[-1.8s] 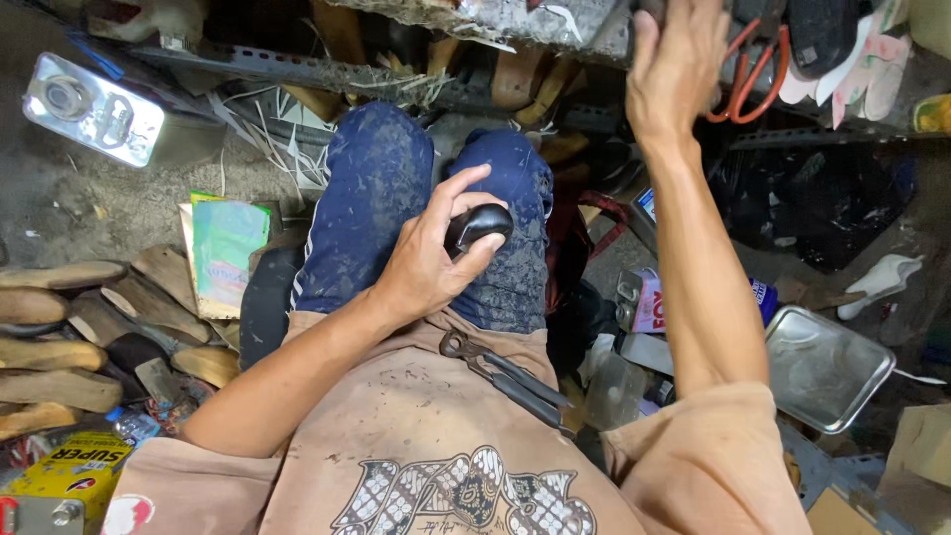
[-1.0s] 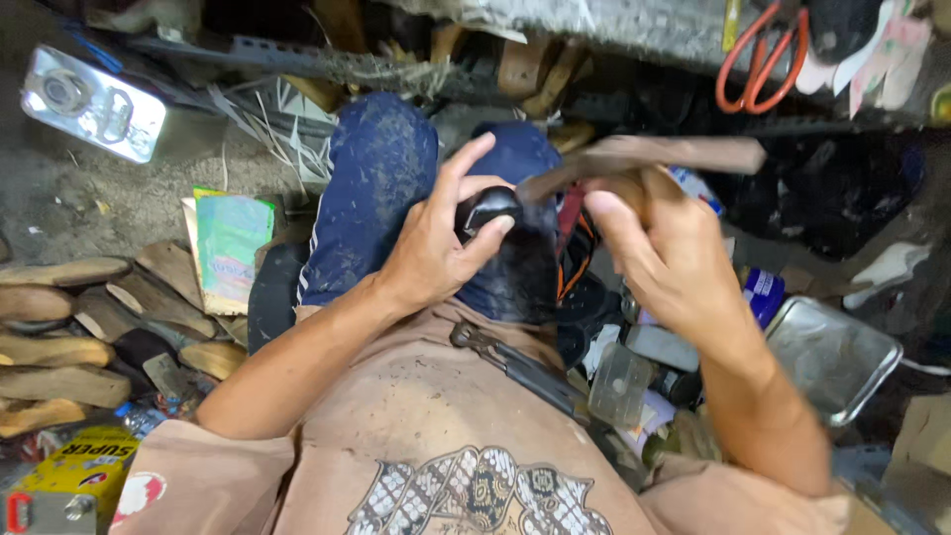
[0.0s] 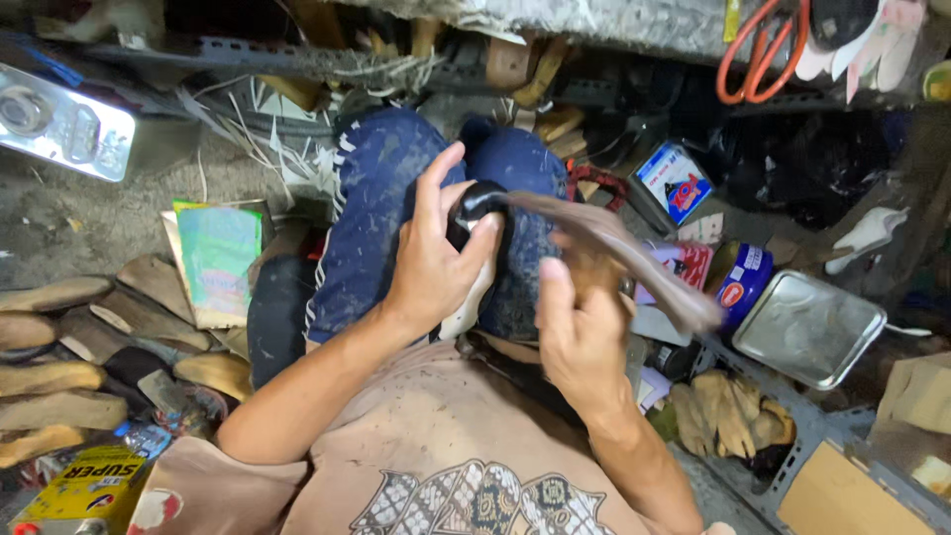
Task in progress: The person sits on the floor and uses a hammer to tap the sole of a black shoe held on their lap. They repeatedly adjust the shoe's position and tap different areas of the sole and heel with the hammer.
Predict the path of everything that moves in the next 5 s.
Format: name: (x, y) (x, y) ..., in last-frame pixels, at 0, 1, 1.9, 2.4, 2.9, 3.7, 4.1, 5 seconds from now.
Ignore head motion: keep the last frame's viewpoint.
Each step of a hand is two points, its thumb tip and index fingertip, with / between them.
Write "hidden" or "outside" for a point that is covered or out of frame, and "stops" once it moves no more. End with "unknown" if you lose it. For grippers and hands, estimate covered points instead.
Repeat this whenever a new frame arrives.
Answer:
black leather shoe on a wooden last: (474, 250) (472, 253) (457, 287) (469, 255) (464, 259) (468, 248) (472, 261) (504, 300)
cobbler's hammer with wooden handle: (594, 260) (601, 271) (685, 260) (657, 316) (604, 289) (669, 287) (679, 297) (681, 341)
left hand: (490, 222)/(459, 146) (489, 221)/(457, 143) (532, 249)/(558, 166) (524, 263)/(515, 186) (529, 269)/(523, 194) (531, 262)/(515, 186) (532, 256)/(517, 188) (536, 315)/(535, 266)
right hand: (572, 269)/(572, 245) (514, 258)/(521, 260) (652, 256)/(634, 245) (613, 305)/(598, 309) (591, 286)/(591, 291) (642, 304)/(647, 262) (649, 289)/(634, 285) (640, 349)/(626, 346)

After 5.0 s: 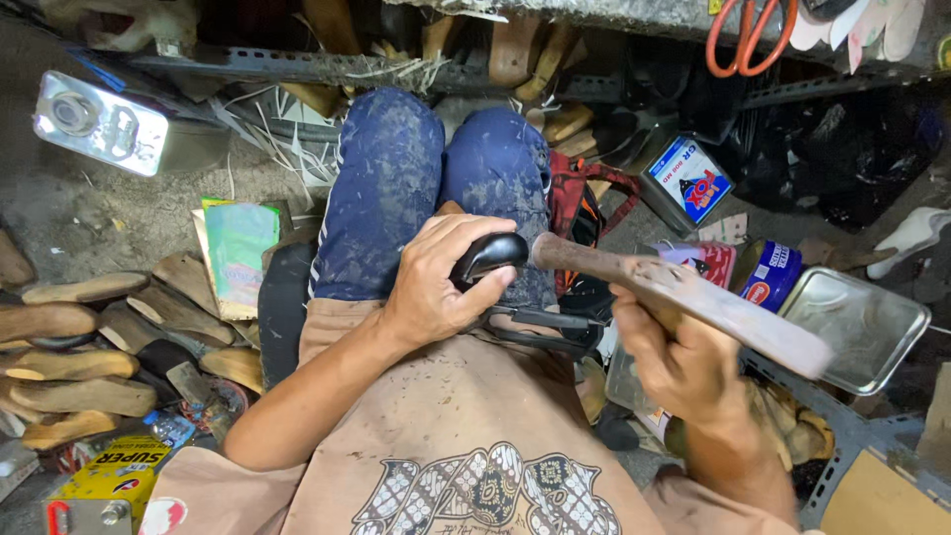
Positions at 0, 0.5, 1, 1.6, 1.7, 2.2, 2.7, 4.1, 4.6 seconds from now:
black leather shoe on a wooden last: (483, 257) (479, 265) (452, 259) (410, 280) (413, 277) (410, 267) (381, 261) (447, 287) (423, 272)
cobbler's hammer with wooden handle: (661, 297) (599, 289) (602, 259) (580, 310) (542, 292) (545, 276) (520, 277) (599, 254) (591, 273)
left hand: (514, 272)/(513, 224) (503, 279)/(507, 234) (476, 274)/(474, 231) (424, 305)/(427, 259) (428, 301)/(432, 254) (421, 289)/(420, 244) (382, 282)/(388, 238) (454, 315)/(450, 271) (439, 291)/(429, 253)
right hand: (620, 306)/(608, 307) (578, 299)/(568, 268) (570, 263)/(571, 308) (527, 325)/(527, 300) (511, 307)/(517, 288) (510, 289)/(517, 295) (498, 286)/(493, 303) (538, 295)/(533, 280) (533, 300)/(526, 321)

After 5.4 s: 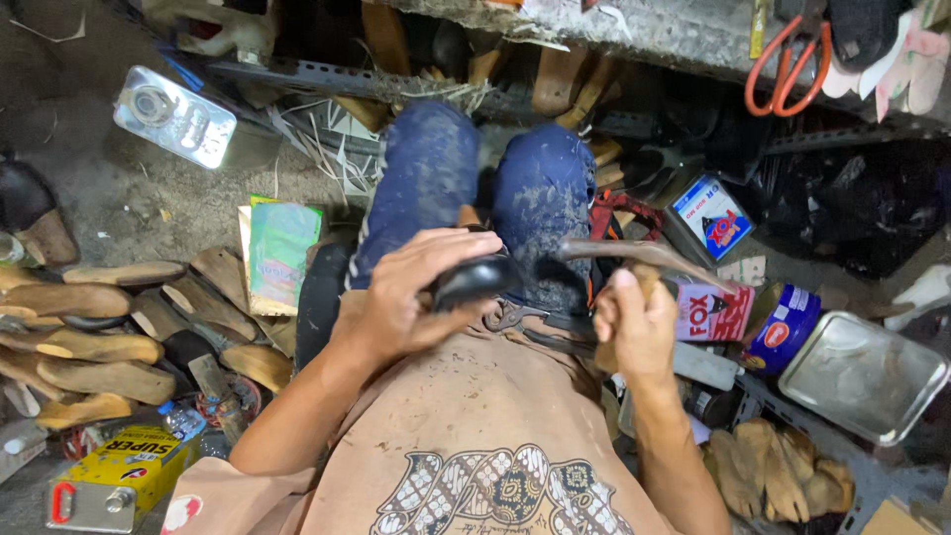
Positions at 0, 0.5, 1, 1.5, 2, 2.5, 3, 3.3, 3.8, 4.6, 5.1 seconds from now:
black leather shoe on a wooden last: (473, 278) (514, 220) (511, 217) (491, 222) (451, 218) (457, 229) (460, 228) (463, 228) (494, 214) (563, 201) (568, 206)
cobbler's hammer with wooden handle: (639, 272) (698, 273) (696, 211) (755, 60) (736, 37) stops
metal pincers with dark handles: (535, 322) (535, 322) (535, 322) (535, 322) (535, 322) (535, 322) (535, 322) (535, 322) (544, 324) (598, 251) (637, 239)
left hand: (503, 303)/(495, 244) (496, 259)/(489, 209) (495, 249)/(490, 211) (497, 311)/(494, 287) (423, 193)/(441, 171) (409, 192)/(468, 178) (410, 195)/(470, 176) (417, 200)/(475, 184) (462, 251)/(468, 232) (553, 203)/(580, 166) (557, 218)/(585, 177)
right hand: (623, 273)/(615, 296) (663, 269)/(655, 297) (653, 222)/(642, 260) (713, 77)/(736, 77) (650, 51)/outside (545, 162)/(552, 138) (546, 162)/(553, 138) (549, 163)/(555, 140) (556, 335)/(563, 319) (599, 286)/(582, 273) (650, 281)/(644, 307)

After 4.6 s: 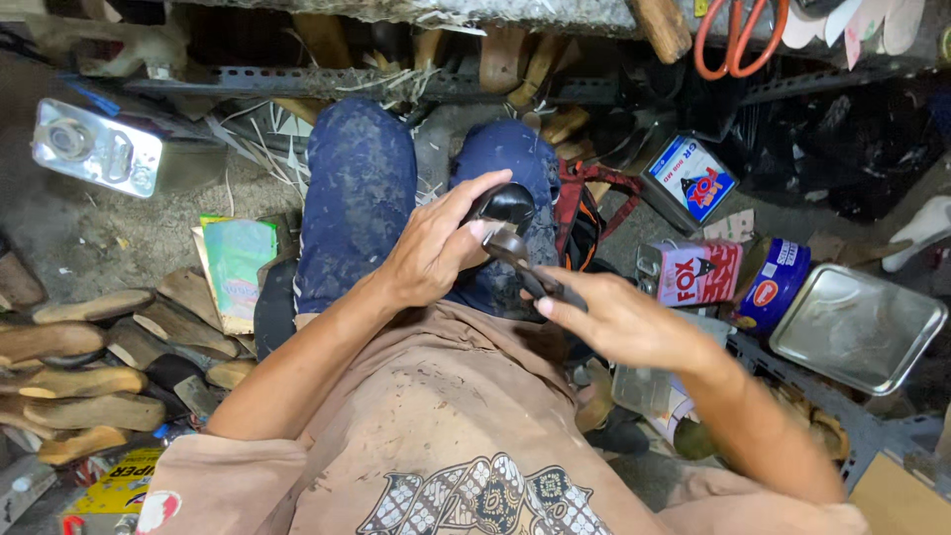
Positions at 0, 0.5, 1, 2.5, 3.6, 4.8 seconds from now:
black leather shoe on a wooden last: (492, 217) (499, 221) (506, 223) (505, 236) (502, 250) (484, 235)
metal pincers with dark handles: (532, 270) (572, 253) (550, 285) (551, 298) (566, 303) (551, 291)
left hand: (479, 222)/(507, 176) (487, 237)/(515, 187) (488, 238)/(518, 186) (496, 261)/(524, 198) (514, 262)/(537, 216) (499, 255)/(534, 221)
right hand: (539, 305)/(528, 286) (594, 294)/(593, 318) (554, 315)/(536, 296) (552, 332)/(514, 315) (576, 334)/(559, 310) (564, 319)/(551, 288)

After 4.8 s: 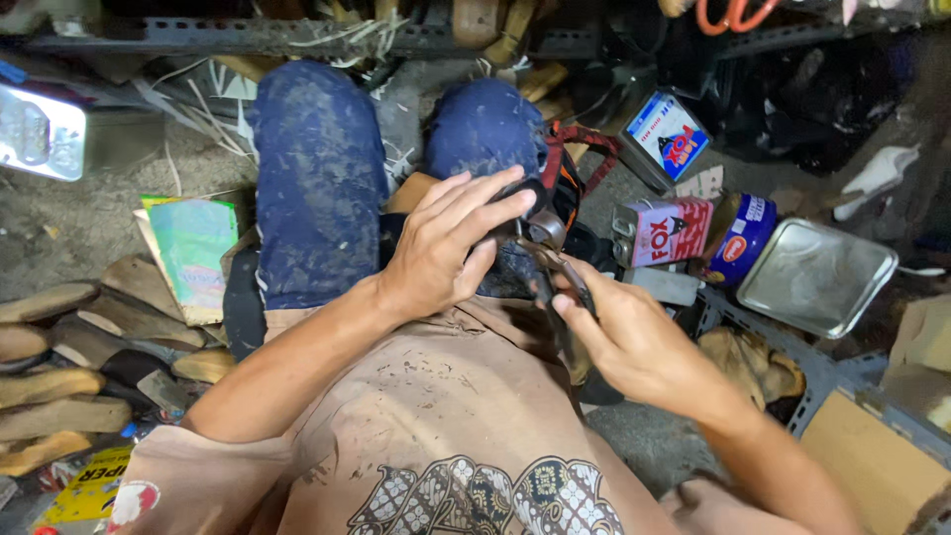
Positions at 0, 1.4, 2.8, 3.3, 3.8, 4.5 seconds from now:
black leather shoe on a wooden last: (475, 215) (469, 206) (474, 190) (484, 210) (487, 235) (457, 208)
metal pincers with dark handles: (553, 275) (527, 252) (529, 258) (547, 259) (571, 288) (540, 247)
left hand: (492, 236)/(531, 200) (474, 234)/(497, 168) (461, 188)/(493, 129) (494, 233)/(511, 160) (508, 253)/(529, 194) (488, 221)/(523, 165)
right hand: (564, 302)/(547, 268) (527, 273)/(534, 257) (528, 286)/(506, 260) (561, 276)/(542, 285) (587, 319)/(565, 295) (541, 273)/(532, 241)

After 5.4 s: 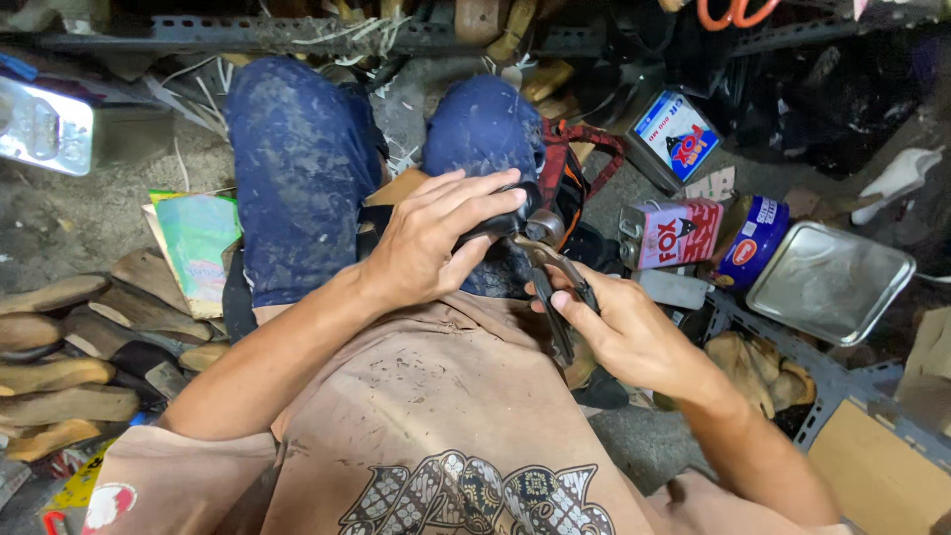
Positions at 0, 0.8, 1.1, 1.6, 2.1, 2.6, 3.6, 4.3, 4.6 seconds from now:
black leather shoe on a wooden last: (468, 215) (467, 199) (468, 189) (472, 211) (473, 221) (487, 199) (475, 184) (487, 213) (487, 226)
metal pincers with dark handles: (553, 272) (536, 254) (524, 244) (527, 268) (526, 275) (580, 271) (527, 230) (512, 269) (528, 283)
left hand: (493, 234)/(524, 199) (479, 222)/(501, 154) (477, 212)/(495, 151) (479, 239)/(504, 181) (506, 229)/(508, 183) (488, 202)/(507, 161) (475, 186)/(500, 151) (489, 215)/(509, 177) (502, 239)/(518, 196)
right hand: (561, 295)/(536, 279) (537, 286)/(523, 276) (527, 269)/(521, 249) (527, 286)/(527, 276) (523, 289)/(523, 275) (575, 317)/(551, 280) (540, 265)/(534, 266) (529, 300)/(537, 278) (536, 315)/(543, 286)

